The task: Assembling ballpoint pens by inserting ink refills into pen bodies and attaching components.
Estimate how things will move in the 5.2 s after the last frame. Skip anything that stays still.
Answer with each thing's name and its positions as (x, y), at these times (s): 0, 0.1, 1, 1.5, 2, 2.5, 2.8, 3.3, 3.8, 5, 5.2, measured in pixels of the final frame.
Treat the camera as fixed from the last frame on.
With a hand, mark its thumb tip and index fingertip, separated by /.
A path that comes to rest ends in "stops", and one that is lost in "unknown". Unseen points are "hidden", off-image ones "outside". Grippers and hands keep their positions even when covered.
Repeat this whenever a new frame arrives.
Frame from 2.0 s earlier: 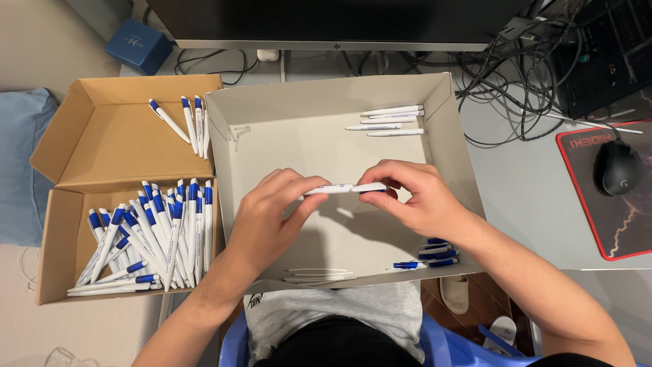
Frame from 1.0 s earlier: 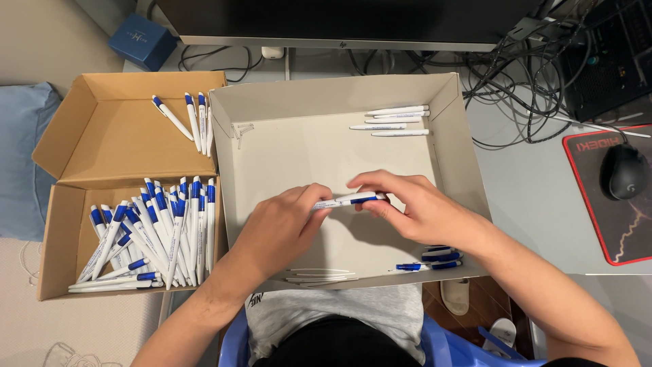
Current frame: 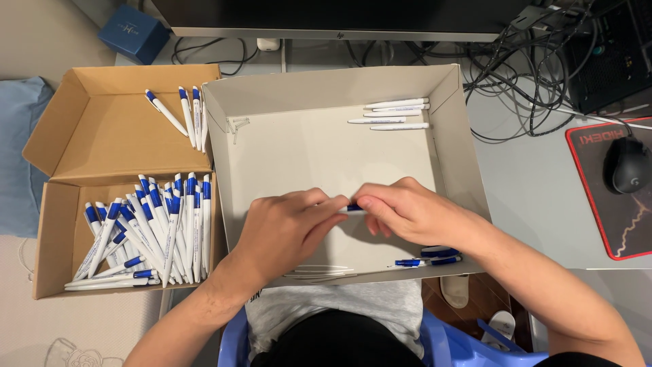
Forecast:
left hand: (338, 214)/(350, 204) (331, 206)/(346, 199) (333, 209)/(343, 198) (335, 207)/(338, 199) (341, 217)/(348, 196) (332, 207)/(335, 193) (347, 217)/(350, 189) (334, 209)/(340, 194) (343, 211)/(352, 197) (345, 220)/(340, 214) (340, 214)/(332, 210)
right hand: (363, 198)/(358, 219) (361, 206)/(350, 199) (361, 205)/(361, 214) (363, 211)/(351, 200) (364, 205)/(365, 223) (364, 203)/(349, 190) (365, 196)/(364, 211) (366, 203)/(351, 195) (368, 192)/(378, 222) (365, 206)/(376, 220) (364, 217)/(350, 197)

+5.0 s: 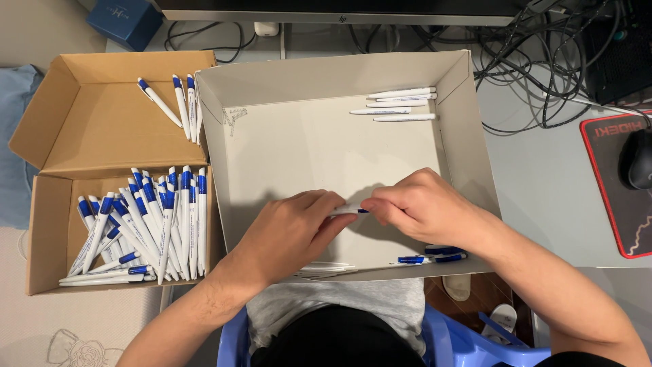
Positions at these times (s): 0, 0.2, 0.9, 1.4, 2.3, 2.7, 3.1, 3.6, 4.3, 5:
white and blue ballpoint pen: (341, 209) (337, 202) (346, 189) (347, 196) (201, 112) (135, 124) (160, 131) (154, 119) (145, 102) (145, 102)
left hand: (347, 217)/(342, 210) (341, 210)/(333, 206) (334, 198)/(344, 183) (332, 197)/(344, 197) (200, 144)/(198, 130) (142, 120)/(141, 141) (173, 124)/(152, 152) (196, 110)/(190, 111) (228, 125)/(229, 131) (235, 128)/(234, 131)
right hand: (368, 202)/(379, 217) (367, 214)/(352, 193) (373, 192)/(364, 180) (371, 185)/(384, 206) (376, 183)/(367, 170) (372, 193)/(370, 199) (373, 192)/(372, 201) (366, 209)/(370, 217) (369, 217)/(373, 226) (370, 219)/(373, 226)

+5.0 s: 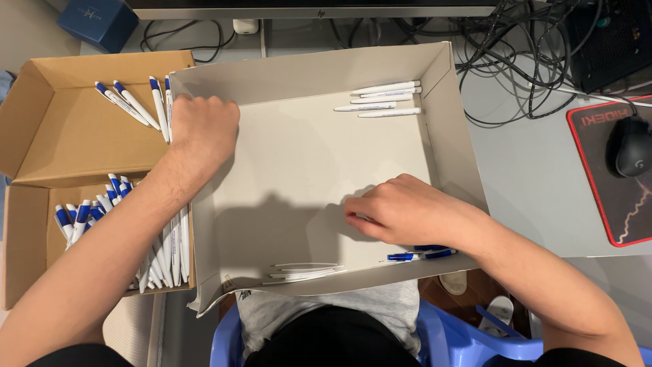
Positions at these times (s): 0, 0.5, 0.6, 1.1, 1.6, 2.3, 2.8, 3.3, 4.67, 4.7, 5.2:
thin white ink refill: hidden hidden hidden hidden hidden (316, 268) (348, 192) (344, 191) (329, 192) (329, 193) (323, 194)
small metal spring: hidden hidden hidden hidden (288, 167) (289, 190) (291, 181) (301, 186) (308, 192) stops
left hand: (215, 128)/(215, 131) (219, 124)/(220, 125) (221, 122)/(219, 128) (233, 122)/(226, 135) (279, 175)/(275, 178) (283, 193)/(279, 196) (285, 182)/(285, 183) (296, 189)/(296, 190) (304, 191)/(302, 197) stops
right hand: (354, 216)/(358, 223) (356, 220)/(357, 225) (356, 223)/(357, 226) (334, 251)/(330, 242) (321, 248)/(322, 243) (320, 261)/(330, 250) (347, 200)/(350, 195) (345, 193)/(347, 194) (335, 191)/(338, 198) (335, 192)/(337, 198) (334, 195)/(329, 197)

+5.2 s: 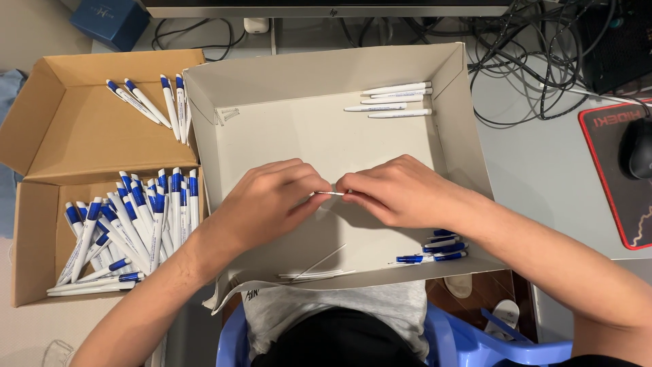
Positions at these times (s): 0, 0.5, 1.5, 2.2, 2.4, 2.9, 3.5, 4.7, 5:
thin white ink refill: (338, 194) (320, 206) (302, 202) (301, 195) (298, 183) (299, 174) (323, 178) hidden hidden
small metal spring: (326, 193) (337, 206) (335, 196) (332, 186) (327, 172) (326, 167) hidden hidden hidden
white pen barrel: (400, 113) (400, 113) (397, 110) (400, 115) (384, 134) (383, 159) (360, 177) (371, 184) (371, 187)
left hand: (323, 192)/(320, 197) (330, 204)/(334, 204) (325, 197)/(323, 203) (321, 189)/(320, 195) (313, 178)/(318, 182) (310, 168)/(317, 173) (311, 177)/(325, 169) (192, 148)/(193, 147) (162, 199)/(152, 203)
right hand: (349, 194)/(344, 197) (347, 206)/(349, 206) (400, 127)/(403, 118) (393, 120)/(396, 112) (389, 141)/(384, 130) (392, 167)/(387, 159) (371, 181)/(353, 174) (369, 195)/(365, 188) (370, 199)/(367, 192)

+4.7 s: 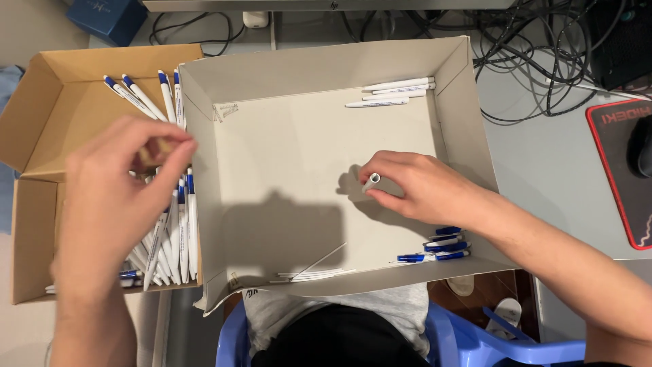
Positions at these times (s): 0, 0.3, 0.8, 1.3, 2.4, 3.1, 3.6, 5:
white pen barrel: (371, 182) (372, 186) (371, 184) (366, 192) (289, 217) (298, 227) (259, 203) (263, 175)
blue and white pen cap: (449, 230) (449, 230) (449, 230) (449, 230) (443, 232) (319, 208) (257, 190) (271, 177)
left hand: (188, 146)/(189, 145) (159, 198)/(149, 201) (171, 200)/(160, 189) (317, 211)/(311, 189) (282, 220)/(285, 204) (309, 234)/(304, 216) (266, 208)/(259, 193) (277, 187)/(267, 175)
right hand: (370, 194)/(365, 186) (370, 198)/(368, 190) (372, 199)/(371, 193) (361, 213)/(369, 202) (453, 227)/(442, 229) (329, 221)/(324, 211) (291, 251)/(273, 241) (269, 271)/(261, 277)

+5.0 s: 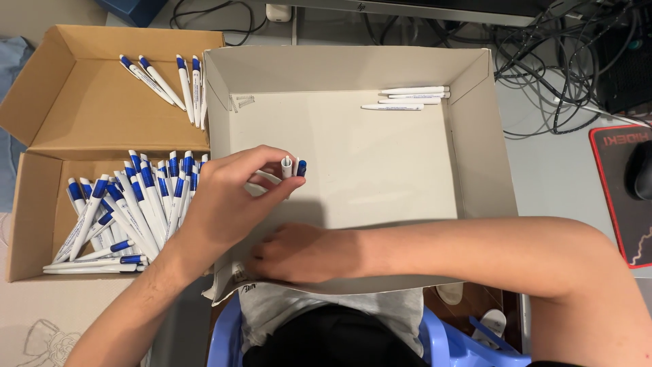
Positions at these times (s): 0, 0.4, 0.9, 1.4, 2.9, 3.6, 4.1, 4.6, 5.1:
white pen barrel: (286, 167) (288, 167) (275, 160) (333, 181) (335, 184) (334, 169) (326, 180) (323, 183) (325, 191)
blue and white pen cap: (302, 168) (302, 169) (288, 160) (346, 184) (349, 186) (383, 166) (382, 167) (376, 171) (371, 185)
left hand: (299, 181)/(290, 167) (300, 183)/(291, 168) (289, 172)/(275, 161) (340, 197)/(338, 182) (339, 198)/(339, 184) (337, 177)/(354, 155) (342, 185)/(343, 171) (342, 189)/(339, 173) (347, 202)/(347, 182)
right hand: (276, 265)/(268, 270) (258, 263)/(244, 271) (319, 239)/(312, 247) (368, 177)/(361, 173) (360, 190)/(351, 183) (381, 170)/(382, 164) (375, 173)/(372, 166) (368, 180)/(362, 171) (365, 199)/(363, 182)

